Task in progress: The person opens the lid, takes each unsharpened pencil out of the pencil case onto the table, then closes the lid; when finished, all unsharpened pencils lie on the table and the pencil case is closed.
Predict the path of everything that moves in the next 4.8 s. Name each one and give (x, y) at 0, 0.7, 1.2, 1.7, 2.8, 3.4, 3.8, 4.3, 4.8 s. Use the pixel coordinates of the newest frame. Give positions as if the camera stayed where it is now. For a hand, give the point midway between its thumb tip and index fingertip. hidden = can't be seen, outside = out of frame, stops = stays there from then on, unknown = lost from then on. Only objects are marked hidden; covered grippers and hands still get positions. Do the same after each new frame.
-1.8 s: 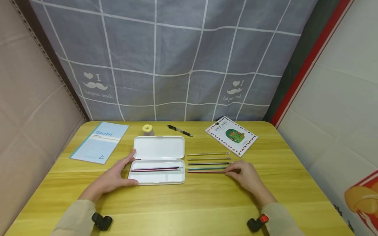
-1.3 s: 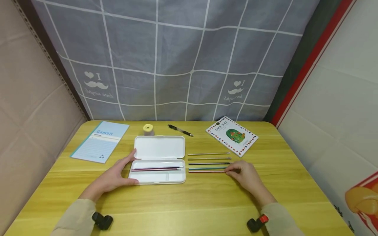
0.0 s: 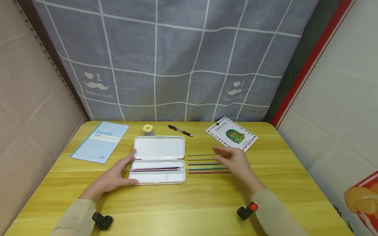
dark blue pencil: (158, 168) (158, 168) (158, 168) (158, 168) (157, 170) (176, 158) (195, 160) (207, 172) (212, 175)
right hand: (214, 154) (181, 160) (174, 166) (172, 168) (170, 169) (191, 159) (211, 162) (222, 172) (224, 177)

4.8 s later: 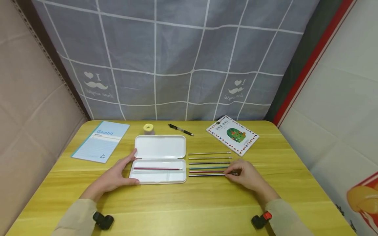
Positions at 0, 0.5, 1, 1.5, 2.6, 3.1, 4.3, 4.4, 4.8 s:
red pencil: (158, 168) (158, 168) (158, 168) (158, 168) (158, 168) (158, 168) (190, 166) (195, 167) (208, 174)
right hand: (225, 176) (225, 177) (226, 156) (201, 155) (172, 168) (170, 169) (205, 168) (209, 169) (221, 176)

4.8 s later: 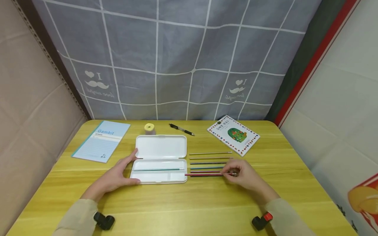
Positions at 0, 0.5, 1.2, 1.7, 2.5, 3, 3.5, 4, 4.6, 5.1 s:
teal pencil: (158, 170) (158, 170) (158, 170) (158, 170) (158, 170) (158, 170) (158, 168) (181, 165) (213, 181) (214, 186)
right hand: (223, 176) (227, 181) (227, 182) (220, 159) (178, 165) (174, 168) (173, 168) (196, 168) (229, 183) (230, 187)

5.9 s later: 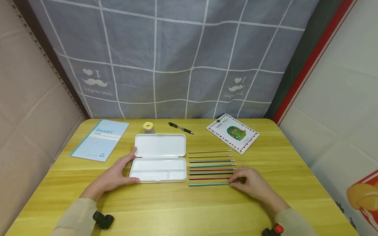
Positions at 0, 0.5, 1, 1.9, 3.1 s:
white plastic pencil case: (159, 158) (159, 158) (159, 158) (158, 161) (158, 170)
right hand: (230, 186) (225, 165) (197, 157) (183, 158) unknown

